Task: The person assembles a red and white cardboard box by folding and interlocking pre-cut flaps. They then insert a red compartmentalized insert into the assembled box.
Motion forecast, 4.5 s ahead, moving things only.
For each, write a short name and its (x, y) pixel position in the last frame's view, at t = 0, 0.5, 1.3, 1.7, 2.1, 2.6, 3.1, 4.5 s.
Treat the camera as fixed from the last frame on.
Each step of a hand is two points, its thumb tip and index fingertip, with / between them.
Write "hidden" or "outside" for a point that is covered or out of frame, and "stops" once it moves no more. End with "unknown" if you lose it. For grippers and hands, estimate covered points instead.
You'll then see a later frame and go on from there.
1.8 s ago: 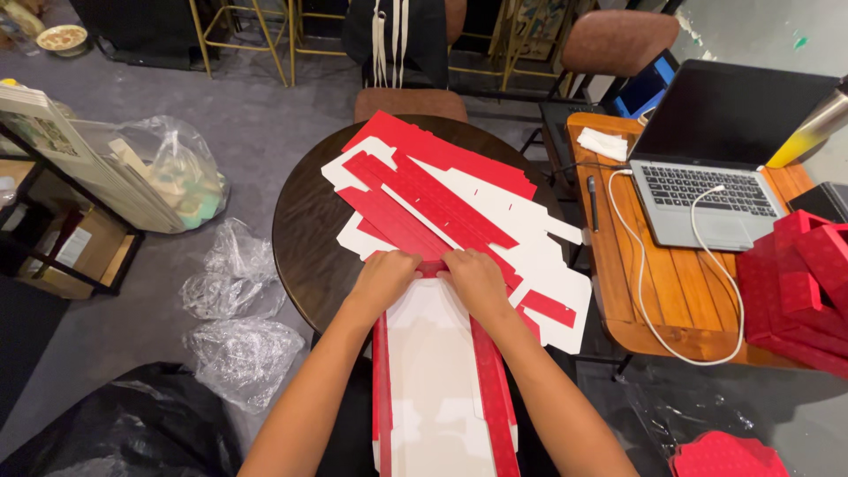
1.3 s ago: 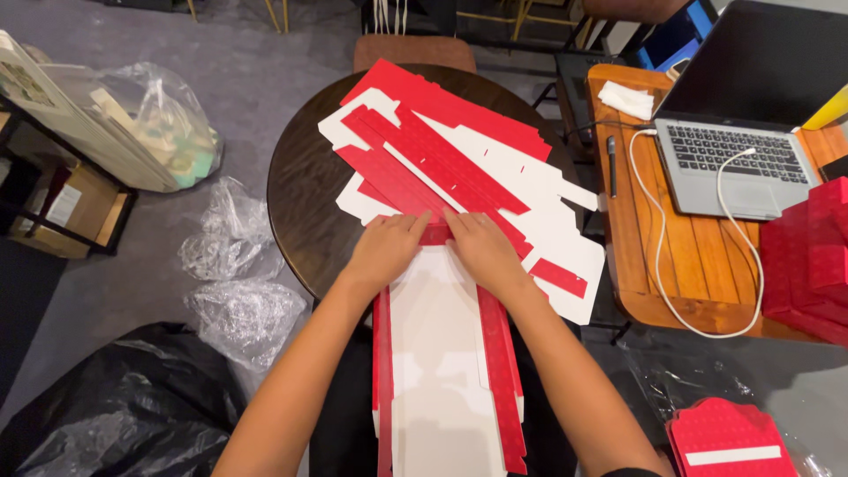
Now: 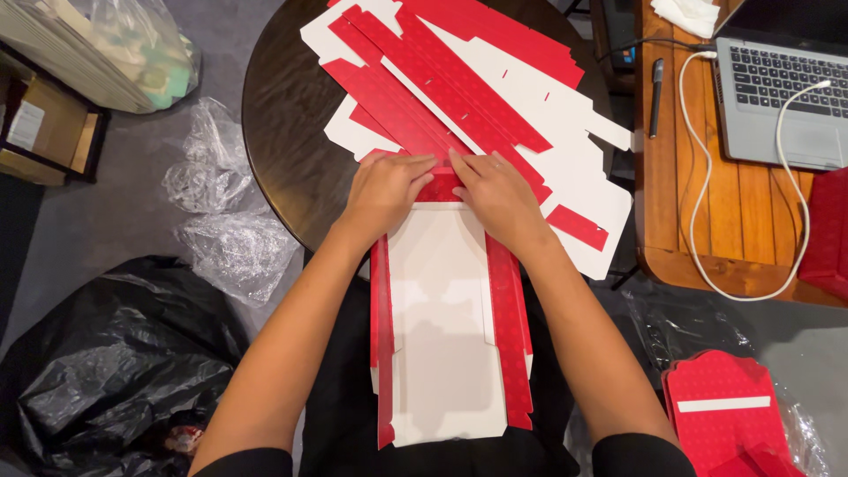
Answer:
red and white cardboard box: (445, 307) (445, 303) (446, 303) (446, 301) (447, 301) (486, 235) (497, 317) (543, 347)
left hand: (434, 174)/(438, 158) (424, 188)/(419, 176) (408, 175)/(422, 167) (414, 172)/(421, 167) (440, 186)/(427, 170) (427, 141)/(424, 124) (410, 288)/(418, 230) (426, 319)/(416, 264)
right hand: (455, 190)/(452, 151) (455, 192)/(462, 178) (481, 178)/(468, 170) (482, 175)/(472, 169) (487, 180)/(486, 167) (504, 140)/(514, 97) (485, 269)/(463, 236) (526, 314)/(527, 314)

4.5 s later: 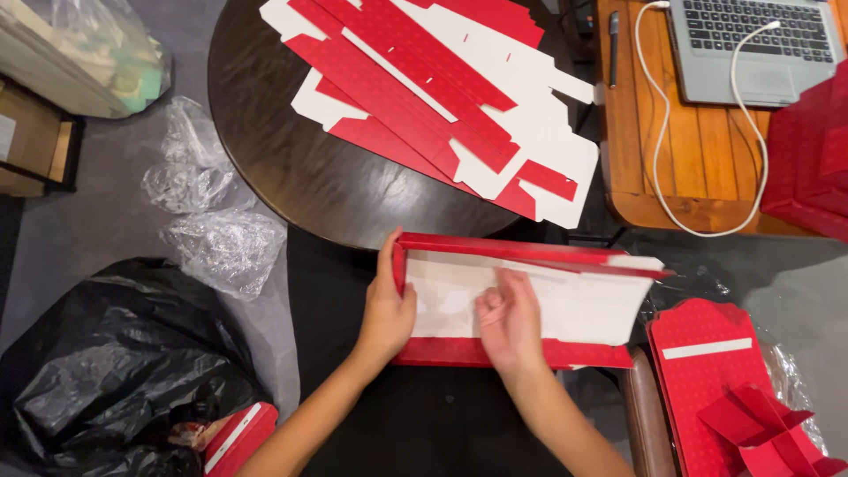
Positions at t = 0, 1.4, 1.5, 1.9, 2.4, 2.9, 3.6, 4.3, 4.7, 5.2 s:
red and white cardboard box: (523, 299) (522, 308) (523, 308) (522, 307) (508, 300) (498, 292) (531, 302) (531, 319) stops
left hand: (409, 283)/(393, 228) (416, 273)/(406, 243) (416, 273)/(406, 243) (417, 276)/(411, 244) (422, 300)/(405, 244) (392, 319)/(383, 266) (416, 323)/(408, 266) (421, 335)/(416, 278) stops
right hand: (507, 273)/(508, 273) (448, 260)/(449, 265) (449, 260)/(452, 268) (448, 261)/(446, 263) (438, 280)/(433, 278) (537, 327)/(537, 313) (479, 336)/(483, 327) (439, 359)/(439, 350) (442, 363)/(435, 354) (447, 378)/(432, 370)

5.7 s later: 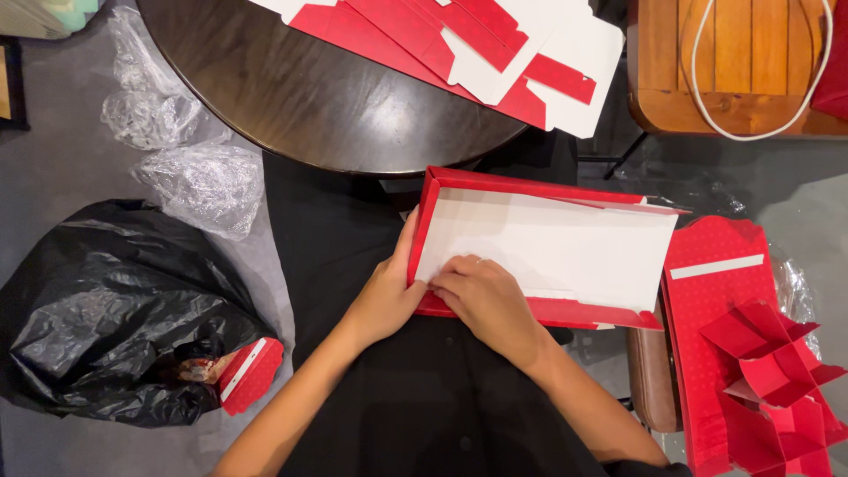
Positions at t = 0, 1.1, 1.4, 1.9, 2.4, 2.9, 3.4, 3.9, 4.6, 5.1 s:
red and white cardboard box: (541, 248) (537, 230) (563, 157) (566, 144) (528, 138) (517, 115) (476, 121) (459, 115) (436, 131) (428, 137)
left hand: (419, 279)/(412, 202) (405, 306)/(394, 230) (400, 291)/(370, 204) (407, 228)/(398, 190) (370, 230)/(364, 183) (352, 217)/(337, 138) (389, 146)/(377, 76) (384, 128)/(371, 68) (354, 64)/(355, 15) (392, 29)/(405, 2)
right hand: (437, 293)/(432, 284) (479, 286)/(489, 276) (673, 289)/(731, 248) (605, 204)/(641, 175) (493, 227)/(514, 194) (515, 213)/(528, 183) (529, 158)/(553, 116) (513, 152)/(545, 85) (492, 48)/(496, 11) (464, 18)/(464, 15)

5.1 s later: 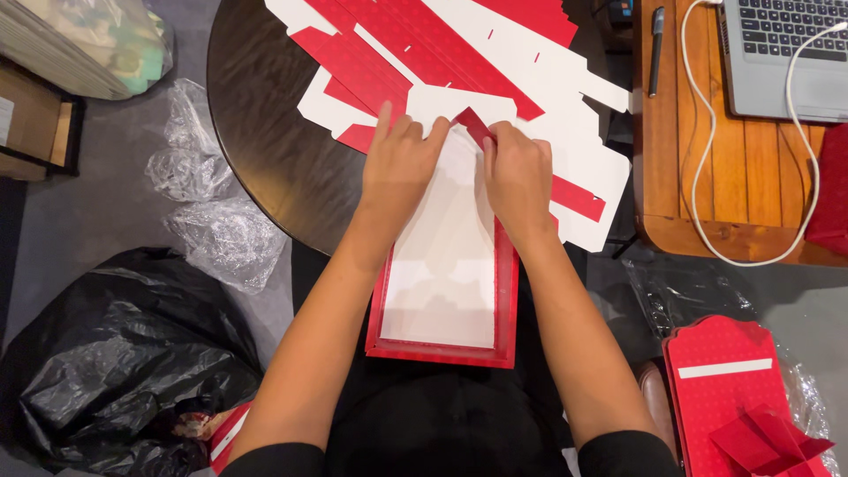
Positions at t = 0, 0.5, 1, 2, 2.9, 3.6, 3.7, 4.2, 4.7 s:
red and white cardboard box: (448, 236) (448, 236) (448, 236) (460, 239) (474, 246) (470, 246) (471, 247) (468, 246) (463, 249)
left hand: (423, 143)/(437, 124) (426, 148)/(440, 131) (429, 150)/(441, 135) (406, 223)/(396, 160) (408, 244)/(443, 207) (406, 235)/(403, 173) (406, 237)/(404, 174) (401, 238)/(406, 190) (398, 235)/(412, 198)
right hand: (487, 140)/(488, 137) (489, 151)/(480, 112) (483, 158)/(469, 122) (518, 208)/(552, 154) (541, 240)/(542, 209) (543, 240)/(583, 196) (540, 239)/(579, 192) (530, 246)/(561, 214) (525, 242)/(539, 219)

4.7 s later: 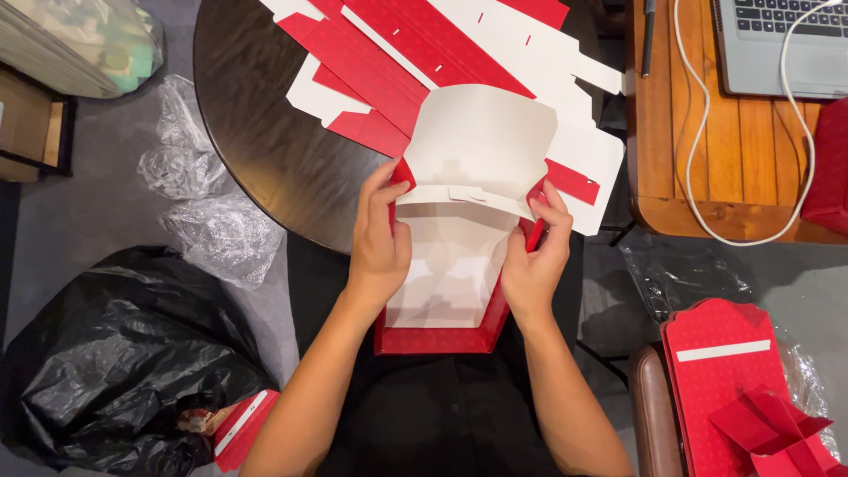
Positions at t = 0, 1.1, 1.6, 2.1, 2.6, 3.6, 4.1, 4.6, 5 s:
red and white cardboard box: (457, 236) (453, 272) (456, 247) (454, 276) stops
left hand: (392, 223)/(404, 185) (405, 225)/(398, 194) (394, 170)/(399, 136) (387, 202)/(418, 180) (431, 188)/(417, 177) (437, 195)/(432, 176) (440, 170)/(438, 171) (412, 173)/(418, 172) (411, 180)/(415, 178)
right hand: (519, 228)/(533, 203) (507, 217)/(537, 211) (529, 189)/(548, 150) (512, 197)/(512, 178) (505, 189)/(504, 160) (469, 197)/(469, 164) (472, 180)/(475, 171) (500, 180)/(482, 167) (517, 190)/(495, 174)

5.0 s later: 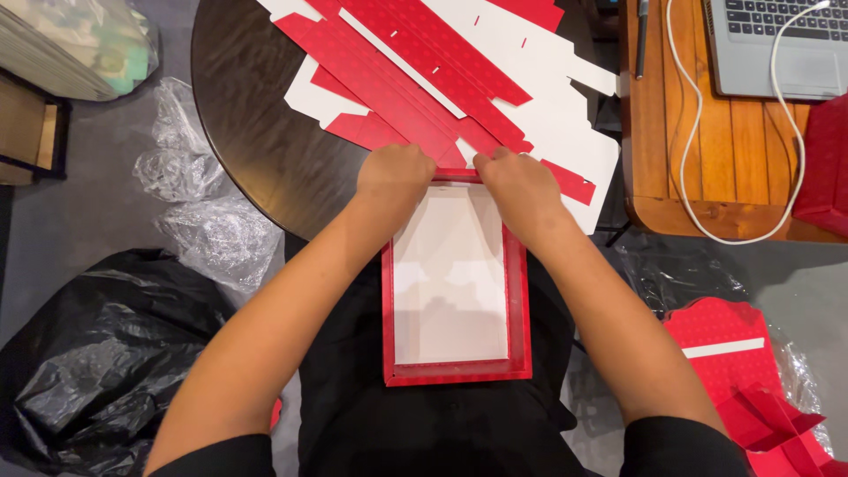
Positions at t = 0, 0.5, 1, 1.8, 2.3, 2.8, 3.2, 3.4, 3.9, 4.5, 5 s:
red and white cardboard box: (454, 276) (477, 259) (499, 274) (512, 277) (512, 292) (481, 283) (492, 287) (498, 286) (509, 294) (493, 285) (491, 286)
left hand: (409, 181)/(413, 179) (410, 193)/(428, 163) (411, 239)/(414, 204) (414, 267)/(401, 214) (438, 291)/(426, 242) (405, 281)/(382, 238) (416, 288)/(394, 244) (423, 287)/(403, 243) (430, 287)/(420, 242) (411, 246)/(416, 210) (407, 245)/(408, 206)
right hand: (514, 191)/(492, 175) (490, 174)/(488, 133) (506, 222)/(496, 197) (545, 283)/(547, 240) (530, 279)/(504, 247) (579, 272)/(561, 228) (568, 267)/(545, 228) (540, 274)/(520, 234) (470, 292)/(455, 268) (451, 270)/(437, 239) (437, 270)/(431, 233)

